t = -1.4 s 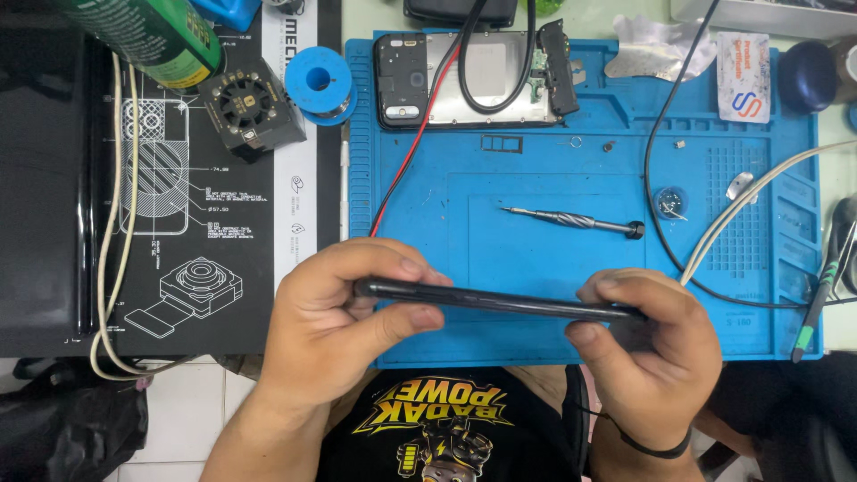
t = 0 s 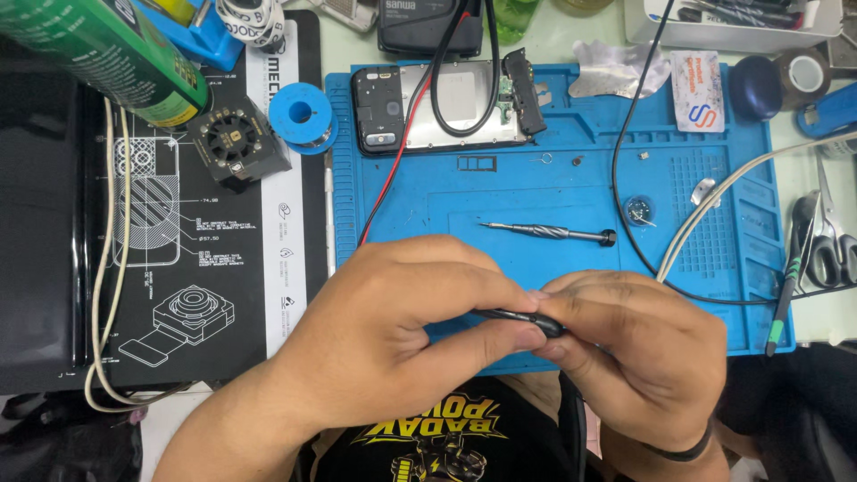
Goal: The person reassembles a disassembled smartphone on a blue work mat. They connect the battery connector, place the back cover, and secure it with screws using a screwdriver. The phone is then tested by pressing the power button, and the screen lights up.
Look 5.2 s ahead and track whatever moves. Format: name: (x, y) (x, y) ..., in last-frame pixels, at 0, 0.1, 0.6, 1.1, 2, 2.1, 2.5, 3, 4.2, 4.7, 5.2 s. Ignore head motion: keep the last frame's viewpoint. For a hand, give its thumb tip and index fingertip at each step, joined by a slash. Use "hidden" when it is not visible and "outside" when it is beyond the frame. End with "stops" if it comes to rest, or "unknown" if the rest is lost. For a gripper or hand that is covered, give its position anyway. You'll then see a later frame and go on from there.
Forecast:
black Samsung smartphone: (516, 320) (514, 316) (472, 287) (438, 293) (404, 266) (402, 266) (389, 250) (468, 304) (461, 286) stops
left hand: (527, 344)/(538, 306) (515, 340)/(521, 299) (478, 295)/(466, 260) (446, 268)/(436, 240) (382, 222)/(389, 202) (379, 222)/(387, 203) (334, 212)/(354, 181) (394, 329)/(416, 296) (436, 317)/(443, 274) stops
right hand: (533, 338)/(554, 303) (528, 329)/(549, 296) (494, 308)/(525, 315) (459, 319)/(515, 340) (452, 360)/(508, 369) (452, 362)/(506, 370) (454, 348)/(481, 342) (555, 264)/(556, 231) (523, 286)/(485, 274) (521, 290)/(489, 276) (521, 294)/(489, 277)

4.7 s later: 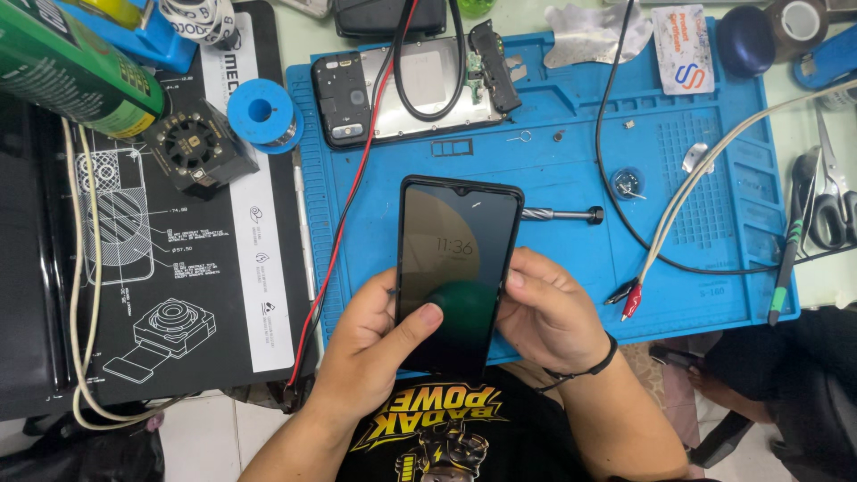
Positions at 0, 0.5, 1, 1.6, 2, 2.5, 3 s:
right hand: (515, 274)/(482, 262) (516, 278)/(482, 264) (519, 276)/(481, 263) (521, 284)/(484, 267) (523, 279)/(481, 258) (530, 271)/(476, 233) (530, 268)/(479, 236)

